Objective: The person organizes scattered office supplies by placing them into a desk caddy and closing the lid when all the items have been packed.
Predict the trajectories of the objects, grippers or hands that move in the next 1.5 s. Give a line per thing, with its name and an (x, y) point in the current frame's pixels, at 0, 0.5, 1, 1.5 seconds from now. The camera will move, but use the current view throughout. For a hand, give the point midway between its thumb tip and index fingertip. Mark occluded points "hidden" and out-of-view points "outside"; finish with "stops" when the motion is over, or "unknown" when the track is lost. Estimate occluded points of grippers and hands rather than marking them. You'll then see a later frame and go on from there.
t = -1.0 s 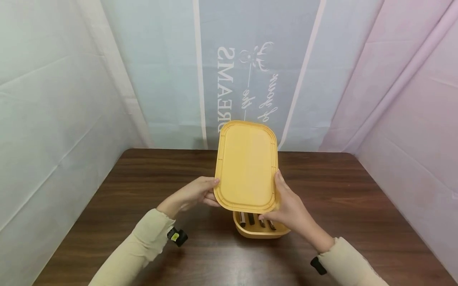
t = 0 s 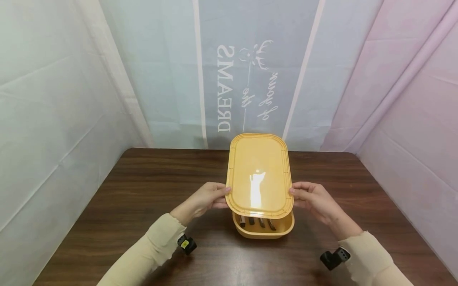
yellow plastic lid: (259, 174) (267, 169) (278, 166) (278, 178)
left hand: (236, 193) (242, 194) (257, 195) (248, 163)
right hand: (293, 192) (301, 178) (312, 166) (306, 167)

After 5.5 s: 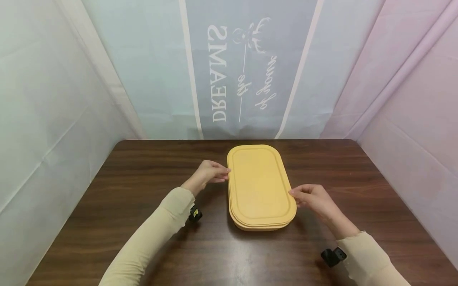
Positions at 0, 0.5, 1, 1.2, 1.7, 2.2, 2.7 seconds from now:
left hand: (233, 172) (232, 178) (252, 162) (253, 165) (252, 167) (253, 197) (253, 198)
right hand: (294, 194) (291, 203) (277, 163) (272, 162) (274, 165) (282, 196) (282, 197)

